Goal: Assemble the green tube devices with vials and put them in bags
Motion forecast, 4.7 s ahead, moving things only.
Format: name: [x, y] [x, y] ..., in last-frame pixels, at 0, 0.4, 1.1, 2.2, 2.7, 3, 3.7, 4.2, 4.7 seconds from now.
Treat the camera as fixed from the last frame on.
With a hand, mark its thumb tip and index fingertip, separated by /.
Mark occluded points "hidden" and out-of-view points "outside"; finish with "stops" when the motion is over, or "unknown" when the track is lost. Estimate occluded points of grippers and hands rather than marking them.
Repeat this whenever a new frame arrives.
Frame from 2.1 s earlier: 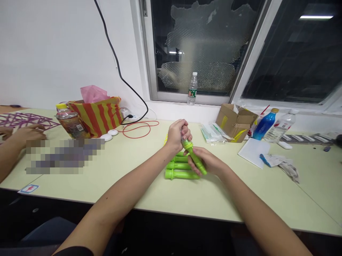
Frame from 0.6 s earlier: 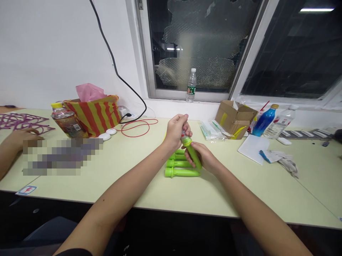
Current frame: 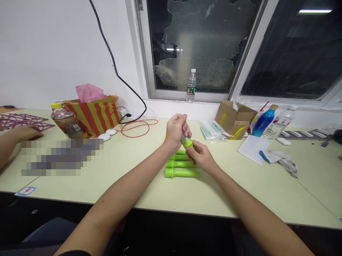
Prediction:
green plastic tube: [190, 147] [197, 146] [198, 145] [196, 145] [197, 145] [199, 144] [200, 143] [198, 144] [197, 146]
clear plastic cap: [184, 136] [189, 132] [192, 126] [178, 110] [169, 116] [172, 123] [174, 124] stops
small translucent vial: hidden [190, 134] [195, 131] [191, 130] [193, 130] stops
left hand: [189, 115]/[183, 123] [193, 123]/[192, 116] [198, 134]/[198, 119] [177, 106]/[178, 101] [170, 117]/[171, 111] [172, 125]/[175, 120] [171, 128]/[176, 122] [171, 128]/[176, 121] [178, 115]/[180, 113]
right hand: [188, 147]/[189, 152] [190, 144]/[197, 150] stops

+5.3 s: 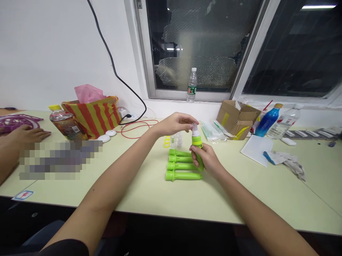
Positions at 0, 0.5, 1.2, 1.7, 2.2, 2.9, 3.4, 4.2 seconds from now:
green plastic tube: [198, 153] [209, 145] [208, 144] [201, 150] [194, 153] [195, 155] [194, 156] [193, 153]
small translucent vial: [195, 130] [181, 118] [180, 124] hidden hidden hidden hidden hidden
left hand: [195, 129]/[200, 126] [180, 118]/[182, 116] [180, 126]/[181, 124] [189, 131]/[194, 131] [191, 146]/[196, 138] [189, 143]/[191, 144] [186, 140]/[191, 143] [186, 136]/[188, 140]
right hand: [192, 147]/[192, 151] [202, 140]/[207, 146] [201, 141]/[206, 147] [196, 147]/[195, 145] [190, 151]/[190, 149] [189, 153]/[189, 151] [188, 152]/[189, 149] [187, 148]/[191, 147]

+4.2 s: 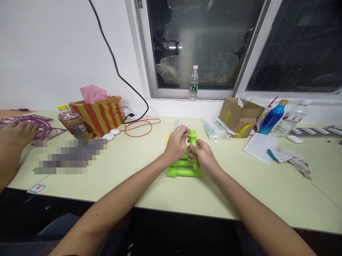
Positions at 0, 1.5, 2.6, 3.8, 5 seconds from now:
green plastic tube: [194, 150] [207, 147] [208, 147] [183, 184] [183, 181]
yellow plastic ring: [188, 134] [162, 128] [171, 130] stops
left hand: [187, 134]/[188, 138] [163, 129]/[164, 127] [167, 126]/[168, 125] [159, 127]/[160, 130] [161, 131]/[161, 133]
right hand: [187, 146]/[192, 145] [200, 146]/[199, 141] [201, 144]/[199, 141] [178, 194]/[183, 184] [181, 187]/[190, 177]

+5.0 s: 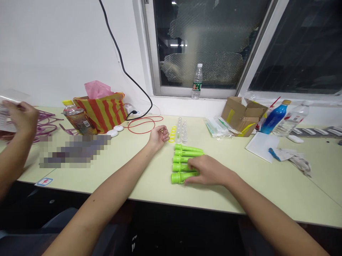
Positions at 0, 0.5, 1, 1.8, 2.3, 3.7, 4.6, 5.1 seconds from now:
green plastic tube: [186, 177] [190, 175] [190, 175] [190, 175] [190, 175] [184, 177] [215, 138] [212, 138]
left hand: [165, 127]/[165, 129] [161, 136]/[162, 137] [163, 138]/[163, 136] [163, 139]/[164, 136] [164, 139]/[164, 136] [164, 139]/[164, 136] [163, 137]/[165, 135] [188, 133]/[189, 131]
right hand: [186, 182]/[194, 172] [210, 141]/[213, 145] [210, 141]/[210, 144] [207, 144]/[208, 147] [207, 144]/[208, 147] [186, 190]/[185, 178] [216, 137]/[215, 135] [210, 141]/[210, 139]

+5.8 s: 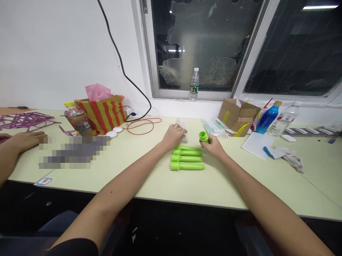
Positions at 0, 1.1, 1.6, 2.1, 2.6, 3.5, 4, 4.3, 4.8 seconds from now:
small translucent vial: [184, 137] [196, 133] [198, 136] [195, 133] [199, 130] [166, 141] [166, 143] [166, 143] hidden
yellow plastic ring: [171, 140] [171, 140] [171, 140] [171, 140] [171, 140] [171, 140] [171, 140] [171, 140] [191, 135]
left hand: [184, 135]/[187, 133] [194, 133]/[194, 130] [193, 135]/[197, 133] [194, 133]/[196, 125] [167, 131]/[168, 130] [166, 147]/[167, 144] [167, 142]/[166, 141] [166, 142]/[166, 141] [193, 132]/[191, 132]
right hand: [202, 143]/[201, 142] [204, 144]/[206, 144] [204, 147]/[204, 146] [201, 145]/[203, 146] [202, 143]/[203, 143] [202, 146]/[203, 146] [202, 146]/[203, 146] [202, 146]/[203, 147] [193, 144]/[195, 140]

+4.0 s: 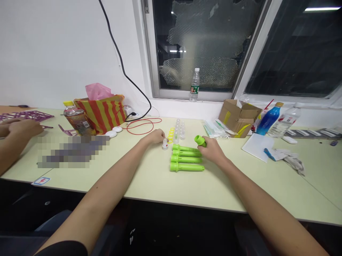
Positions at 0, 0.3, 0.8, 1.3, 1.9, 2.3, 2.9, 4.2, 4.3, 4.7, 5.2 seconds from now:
green plastic tube: [201, 142] [201, 143] [198, 141] [198, 140] [198, 141] [199, 142] [202, 144] [201, 144] [200, 144] [198, 148] [200, 148]
yellow plastic ring: [170, 141] [170, 141] [190, 136] [195, 135] [197, 138] [200, 138] [200, 140] [201, 130] [199, 129] [197, 132] [196, 133]
left hand: [166, 142]/[165, 141] [165, 142]/[165, 141] [192, 133]/[190, 133] [195, 134]/[198, 136] [196, 139]/[199, 141] [196, 137]/[196, 141] [195, 145]/[194, 148] [191, 125]/[191, 127] [195, 129]/[196, 128] [191, 132]/[194, 133] [188, 134]/[187, 136]
right hand: [201, 147]/[203, 147] [201, 147]/[203, 148] [193, 145]/[195, 141] [197, 137]/[198, 144] [197, 140]/[197, 146] [201, 140]/[203, 147] [204, 139]/[204, 148] [204, 130]/[199, 136] [202, 132]/[199, 135] [196, 138]/[196, 140] [195, 137]/[197, 142]

